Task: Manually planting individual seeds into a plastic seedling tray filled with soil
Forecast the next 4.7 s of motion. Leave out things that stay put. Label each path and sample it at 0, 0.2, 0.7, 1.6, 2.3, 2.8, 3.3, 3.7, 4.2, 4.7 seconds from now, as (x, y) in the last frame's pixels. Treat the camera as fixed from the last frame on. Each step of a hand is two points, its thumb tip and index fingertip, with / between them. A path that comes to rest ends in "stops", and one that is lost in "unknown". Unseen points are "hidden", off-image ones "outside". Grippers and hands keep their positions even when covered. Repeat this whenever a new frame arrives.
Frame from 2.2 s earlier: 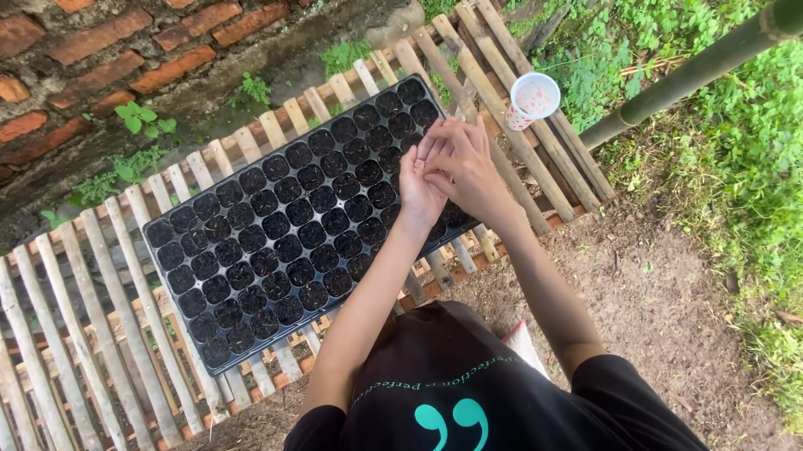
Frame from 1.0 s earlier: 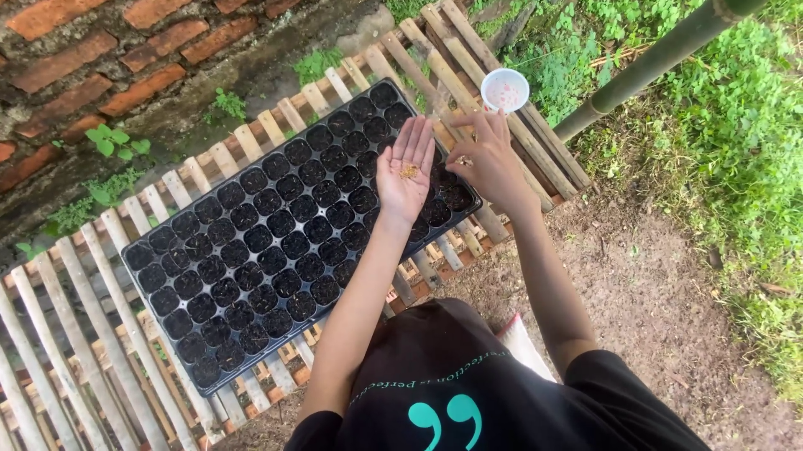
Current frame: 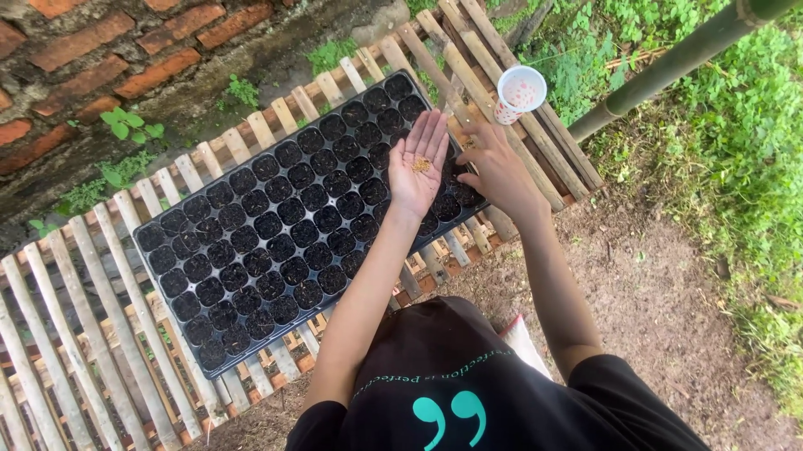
small pile of yellow seeds: (422, 164) (421, 165) (421, 165) (392, 182) (190, 327) (152, 364) (156, 362) (174, 340) (194, 313) (217, 296)
left hand: (403, 138)/(426, 113) (404, 139)/(426, 114) (404, 138)/(426, 114) (373, 154)/(391, 126) (154, 318)/(155, 282) (118, 358)/(115, 324) (121, 353)/(119, 322) (141, 329)/(141, 296) (160, 303)/(159, 270) (184, 284)/(185, 252)
right hand: (459, 184)/(463, 168) (454, 178)/(458, 170) (452, 172)/(456, 167) (427, 171)/(426, 167) (245, 321)/(243, 318) (222, 358)/(221, 358) (217, 335)/(220, 346) (233, 317)/(235, 331) (255, 307)/(261, 314) (280, 293)/(286, 304)

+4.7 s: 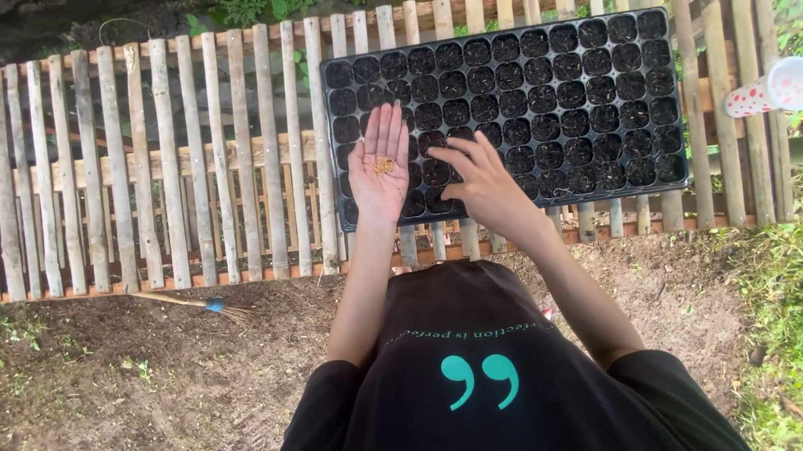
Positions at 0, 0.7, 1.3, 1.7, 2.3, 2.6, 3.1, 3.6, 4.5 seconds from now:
small pile of yellow seeds: (384, 165) (426, 153) (459, 141) (485, 142) (518, 139) (532, 136) (555, 133) (571, 131) (582, 137)
left hand: (361, 140)/(376, 110) (406, 125)/(426, 96) (444, 111)/(466, 83) (471, 113)/(495, 85) (505, 109)/(531, 82) (521, 106)/(549, 82) (547, 102)/(577, 78) (567, 98)/(600, 77) (579, 102)/(610, 81)
right hand: (452, 188)/(448, 200) (504, 170)/(501, 184) (539, 171)/(528, 186) (564, 168)/(541, 186) (610, 160)/(582, 176) (609, 168)/(589, 181) (634, 165)/(615, 176) (666, 168)/(647, 177) (727, 145)/(696, 152)

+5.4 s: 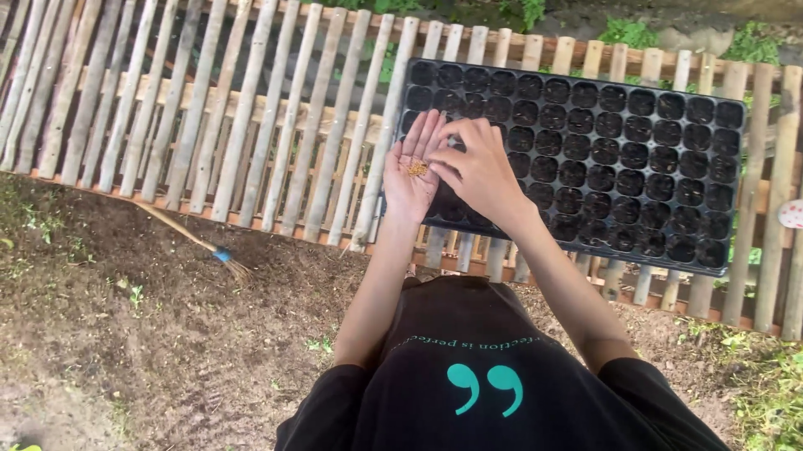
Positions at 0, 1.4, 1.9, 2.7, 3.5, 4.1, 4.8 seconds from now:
small pile of yellow seeds: (417, 168) (360, 172) (364, 175) (363, 175) (402, 173) stops
left hand: (401, 140)/(423, 113) (337, 151)/(350, 122) (344, 153)/(356, 125) (342, 154)/(355, 127) (393, 142)/(420, 117) (397, 144)/(421, 118) (399, 146)/(424, 120)
right hand: (431, 167)/(432, 162) (400, 181)/(403, 180) (406, 187)/(408, 182) (400, 201)/(401, 193) (403, 174)/(410, 168) (406, 172)/(414, 169) (408, 169)/(416, 169)

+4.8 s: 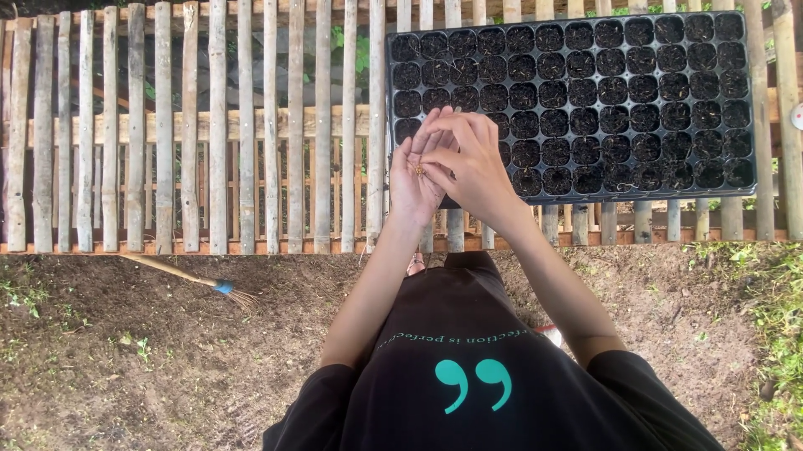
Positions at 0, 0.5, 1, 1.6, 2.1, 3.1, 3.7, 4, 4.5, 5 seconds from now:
small pile of yellow seeds: (415, 168) (399, 156) (399, 162) (396, 164) (394, 163) (412, 158) (436, 162) (437, 160) (424, 161) (417, 165)
left hand: (408, 138)/(436, 111) (380, 130)/(400, 100) (378, 137)/(397, 106) (377, 139)/(395, 109) (374, 135)/(395, 108) (394, 130)/(417, 101) (434, 131)/(463, 105) (420, 130)/(450, 103) (408, 131)/(431, 105) (400, 137)/(422, 110)
right hand: (419, 165)/(428, 165) (444, 166)/(446, 164) (445, 187)/(444, 186) (444, 184)/(447, 184) (448, 189)/(445, 181) (456, 161)/(454, 155) (442, 162)/(451, 160) (455, 160)/(461, 157) (472, 183)/(474, 181) (478, 191)/(478, 179)

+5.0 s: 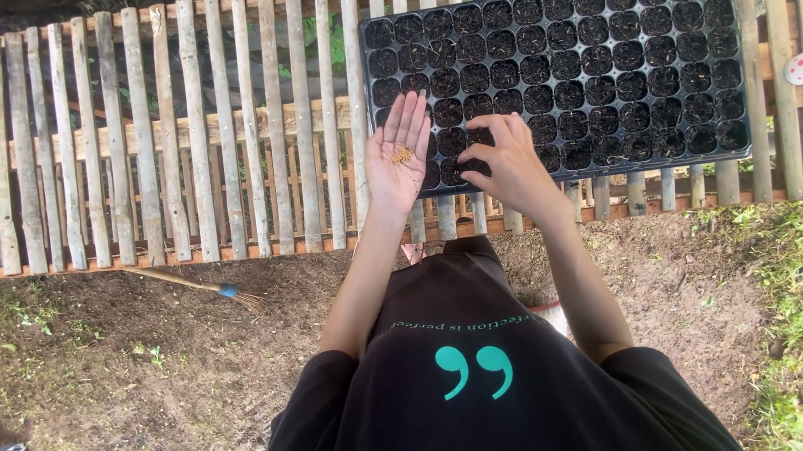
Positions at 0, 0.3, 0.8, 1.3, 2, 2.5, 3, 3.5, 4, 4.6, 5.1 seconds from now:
small pile of yellow seeds: (401, 155) (398, 155) (401, 155) (417, 149) (428, 141) (436, 135) (438, 137) (433, 139) (425, 147) (452, 143) hidden
left hand: (382, 127)/(402, 98) (379, 127)/(397, 98) (382, 127)/(402, 98) (398, 118)/(422, 91) (430, 113)/(459, 91) (419, 104)/(443, 77) (420, 106)/(446, 80) (415, 108)/(439, 81) (406, 117)/(430, 89) (434, 110)/(466, 86) (471, 104)/(500, 90)
right hand: (465, 177)/(464, 164) (457, 167)/(460, 162) (451, 173)/(451, 168) (455, 152)/(458, 147) (440, 146)/(450, 140) (478, 133)/(485, 129) (487, 161)/(491, 156) (479, 167)/(479, 158) (481, 171)/(485, 163) (522, 128)/(526, 126) (486, 137)/(494, 138)

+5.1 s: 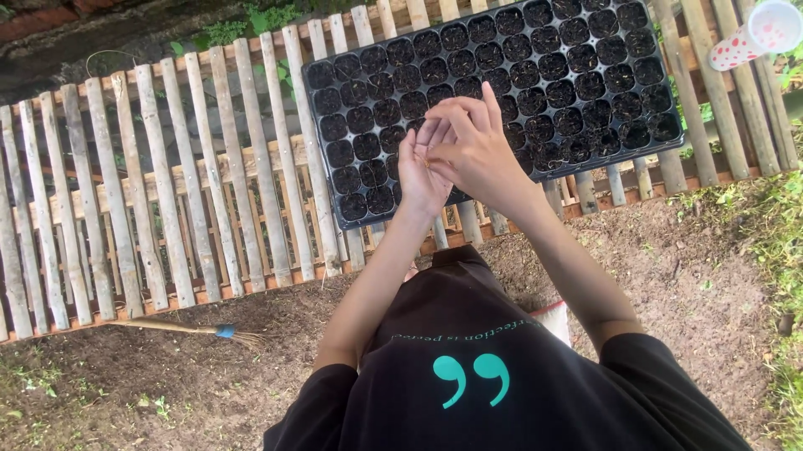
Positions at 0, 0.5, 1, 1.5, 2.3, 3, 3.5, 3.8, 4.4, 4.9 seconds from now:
small pile of yellow seeds: hidden hidden hidden (436, 161) (402, 162) (407, 165) (403, 168) (408, 161) (442, 143) hidden
left hand: (413, 130)/(439, 113) (408, 135)/(436, 116) (406, 139)/(433, 120) (421, 131)/(448, 109) (374, 144)/(392, 110) (377, 147)/(395, 114) (376, 150)/(387, 118) (380, 143)/(394, 110) (419, 116)/(443, 87) (453, 109)/(483, 82)
right hand: (423, 161)/(430, 160) (419, 163)/(429, 157) (413, 164)/(425, 158) (435, 151)/(445, 146) (460, 179)/(470, 180) (461, 178)/(469, 177) (457, 185)/(460, 177) (467, 180)/(468, 175) (481, 129)/(487, 122) (472, 128)/(471, 131)

